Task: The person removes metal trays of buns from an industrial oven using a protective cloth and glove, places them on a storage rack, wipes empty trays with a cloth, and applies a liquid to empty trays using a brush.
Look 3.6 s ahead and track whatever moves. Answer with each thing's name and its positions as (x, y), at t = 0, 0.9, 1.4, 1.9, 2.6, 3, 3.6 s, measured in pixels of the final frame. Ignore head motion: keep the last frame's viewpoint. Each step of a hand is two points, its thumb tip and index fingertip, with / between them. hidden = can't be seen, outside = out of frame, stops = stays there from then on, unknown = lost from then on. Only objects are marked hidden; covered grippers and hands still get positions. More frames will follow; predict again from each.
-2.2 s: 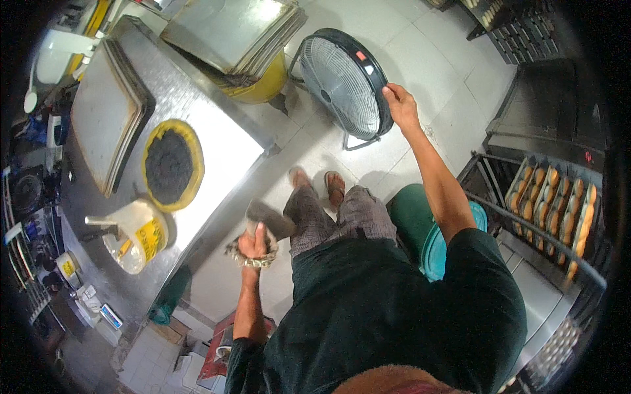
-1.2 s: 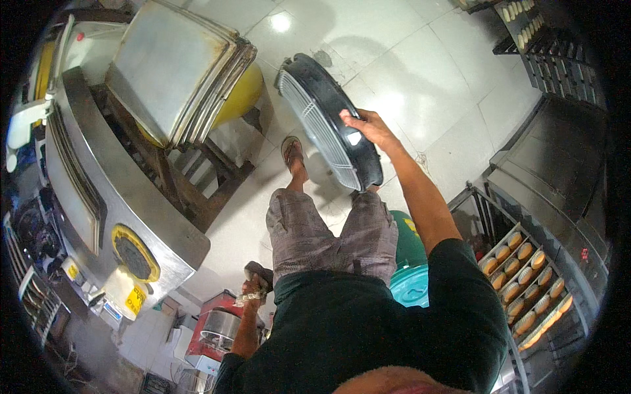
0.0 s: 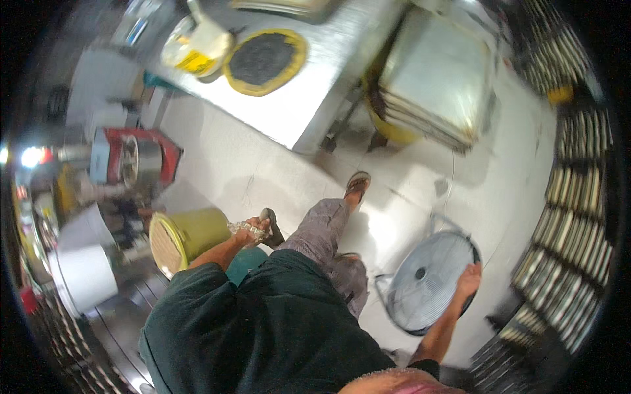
grey-brown cloth: (268, 229) (184, 73) (219, 108) (358, 129) (371, 111) (371, 112) (367, 116)
black-handled brush: hidden (190, 19) (210, 25) (295, 33) (421, 81) (416, 98) (446, 68)
left hand: (268, 227)/(264, 234) (175, 66)/(193, 67) (207, 121)/(227, 112) (354, 142)/(365, 155) (380, 96)/(366, 100) (380, 99)/(373, 102) (379, 103)/(368, 111)
right hand: (470, 265)/(478, 262) (199, 21)/(209, 14) (194, 26)/(205, 15) outside (433, 97)/(433, 96) (432, 101)/(432, 102) (459, 78)/(458, 80)

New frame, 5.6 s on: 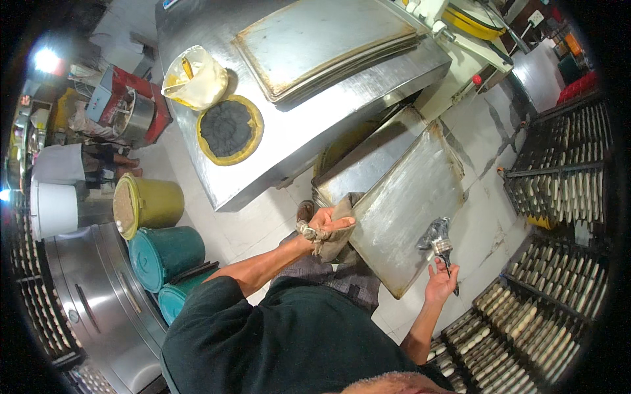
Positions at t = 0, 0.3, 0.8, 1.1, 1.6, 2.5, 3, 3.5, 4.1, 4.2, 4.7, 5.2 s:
grey-brown cloth: (337, 231) (264, 148) (252, 79) (324, 199) (314, 180) (316, 184) (313, 185) (315, 182) (315, 227) (302, 205) (248, 66) (317, 189)
black-handled brush: (441, 246) (468, 160) (395, 77) (436, 137) (337, 210) (360, 236) (377, 240) (360, 249) (441, 254) (450, 231) (369, 141) (403, 147)
flat metal baking tray: (409, 209) (371, 99) (305, 85) (298, 103) (298, 103) (298, 103) (298, 103) (298, 103) (298, 103) (298, 103) hidden hidden
flat metal baking tray: (367, 163) (367, 163) (367, 163) (367, 163) (367, 163) (367, 163) (367, 163) (367, 163) (401, 194) (398, 161) (319, 63) (302, 105)
left hand: (352, 218)/(350, 222) (276, 114)/(283, 125) (259, 76)/(263, 67) (310, 205)/(313, 191) (324, 179)/(317, 179) (334, 173)/(323, 175) (328, 174)/(314, 170) (328, 171)/(316, 174) (327, 211)/(321, 206) (309, 182)/(303, 171) (273, 74)/(271, 61) (314, 186)/(317, 184)
right hand: (459, 267)/(450, 267) (485, 210)/(471, 210) (411, 78)/(401, 84) (437, 137)/(437, 143) (349, 223)/(349, 223) (380, 241)/(380, 238) (394, 253)/(396, 250) (364, 267)/(366, 269) (459, 281)/(447, 283) (469, 265)/(454, 268) (409, 159)/(394, 165) (398, 162)/(401, 160)

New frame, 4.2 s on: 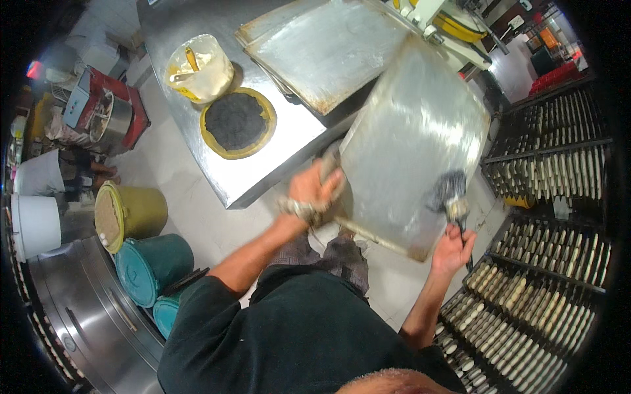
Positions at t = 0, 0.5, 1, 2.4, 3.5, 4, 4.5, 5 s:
grey-brown cloth: (327, 192) (258, 59) (323, 181) (322, 178) (316, 178) (314, 173) (316, 169) (316, 185)
black-handled brush: (456, 207) (387, 131) (401, 139) (441, 160) (403, 211) (414, 155) (442, 169) (419, 225)
flat metal baking tray: (412, 148) (325, 60) (323, 97) stops
left hand: (336, 169)/(324, 160) (284, 67)/(281, 55) (322, 178)/(323, 177) (334, 170)/(323, 162) (328, 168)/(314, 160) (330, 163)/(316, 160) (331, 162)/(316, 159) (335, 173)/(318, 178)
right hand: (474, 234)/(463, 239) (424, 145)/(409, 151) (398, 152)/(400, 151) (432, 177)/(433, 179) (414, 224)/(411, 223) (405, 174)/(402, 178) (433, 180)/(433, 177) (427, 234)/(422, 236)

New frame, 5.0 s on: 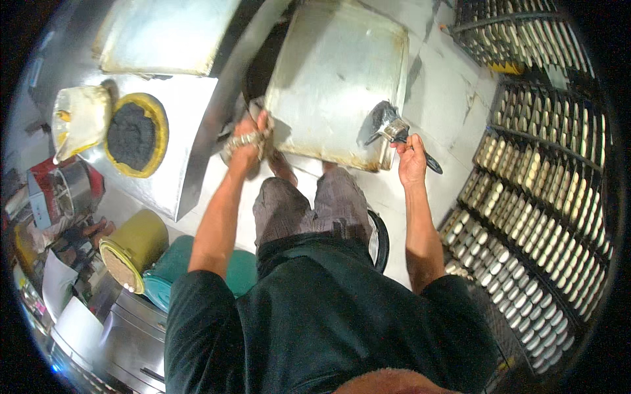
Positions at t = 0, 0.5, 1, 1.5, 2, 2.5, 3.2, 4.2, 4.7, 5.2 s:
grey-brown cloth: (253, 136) (279, 147) (59, 62) (120, 66) (172, 117) (300, 167) (256, 135) (337, 132) (337, 113) (339, 130)
black-handled brush: (396, 131) (434, 133) outside outside outside (339, 61) (347, 45) (372, 69) (368, 71) (365, 72)
flat metal baking tray: (337, 87) (361, 84) outside outside (161, 31) stops
flat metal baking tray: hidden hidden (274, 106) (274, 106) (274, 106) (342, 100) (325, 96) stops
left hand: (266, 114)/(254, 126) (286, 138)/(273, 139) (79, 55)/(80, 50) (113, 62)/(138, 56) (160, 134)/(189, 131) (290, 145)/(292, 147) (270, 135)/(261, 129) (360, 142)/(365, 131) (361, 125)/(367, 111) (362, 139)/(365, 121)
right hand: (410, 139)/(405, 143) (458, 143)/(451, 148) outside outside/(201, 5) outside (337, 69)/(344, 69) (335, 40)/(342, 46) (364, 54)/(368, 55) (362, 59)/(363, 58) (365, 60)/(364, 59)

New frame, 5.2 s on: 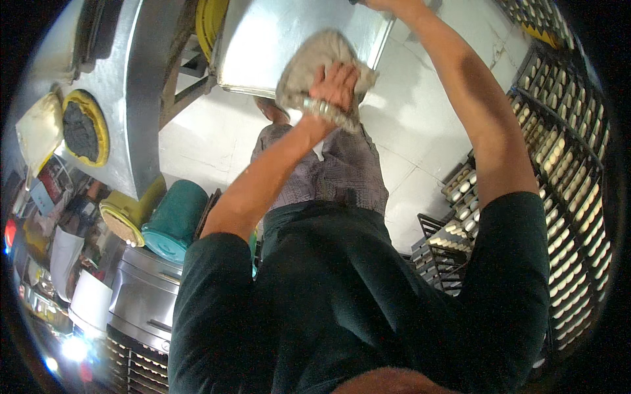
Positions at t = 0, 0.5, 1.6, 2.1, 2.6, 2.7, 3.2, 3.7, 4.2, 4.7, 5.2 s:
grey-brown cloth: (320, 74) (329, 59) (231, 65) (233, 59) (225, 67) (230, 58) (220, 60) (224, 65) (216, 75) (245, 130) hidden
black-handled brush: (355, 2) hidden outside outside outside outside (315, 71) (339, 96) (313, 102) (419, 81) hidden
flat metal baking tray: (294, 39) (294, 39) (294, 39) (294, 39) (294, 39) (294, 39) (294, 39) (294, 39) (294, 39) (329, 47) hidden
left hand: (352, 86)/(356, 63) (361, 71)/(367, 48) (225, 55)/(225, 59) (244, 55)/(232, 45) (243, 46)/(228, 42) (234, 42)/(224, 43) (231, 41)/(225, 51) (232, 41)/(224, 50) (217, 55)/(203, 58) (240, 105)/(232, 111) unknown
right hand: outside outside outside outside outside (304, 28)/(308, 30) (328, 87)/(335, 86) (363, 90)/(364, 88) (331, 110)/(330, 110) (449, 95)/(442, 103) unknown

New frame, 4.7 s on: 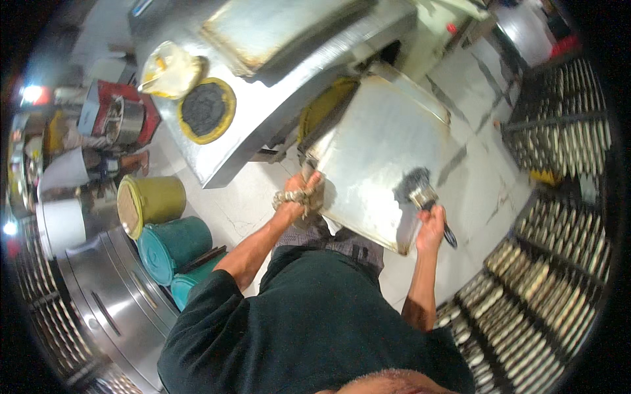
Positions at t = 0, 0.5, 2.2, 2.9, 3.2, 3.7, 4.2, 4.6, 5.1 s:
grey-brown cloth: (311, 192) (198, 37) (306, 158) (311, 152) (309, 150) (310, 149) (308, 149) (312, 146) (322, 149)
black-handled brush: (424, 197) (354, 34) (380, 111) (351, 177) (408, 106) (402, 153) (410, 167) (416, 185) (416, 190)
flat metal baking tray: (383, 163) (299, 19) (265, 61) stops
flat metal baking tray: hidden (381, 145) (381, 145) (381, 145) (381, 145) (381, 145) (381, 145) (384, 144) (397, 144)
left hand: (319, 174)/(307, 178) (214, 34)/(215, 29) (313, 155)/(313, 154) (322, 153)/(311, 137) (323, 150)/(315, 135) (324, 149)/(317, 134) (317, 149)/(311, 135) (323, 149)/(321, 135) (334, 153)/(327, 142)
right hand: (440, 207)/(435, 213) (362, 37)/(358, 50) (379, 118)/(384, 122) (364, 166)/(364, 166) (401, 137)/(399, 139) (410, 174)/(410, 171) (407, 181)/(405, 179) (434, 193)/(426, 200) (433, 196)/(427, 203)

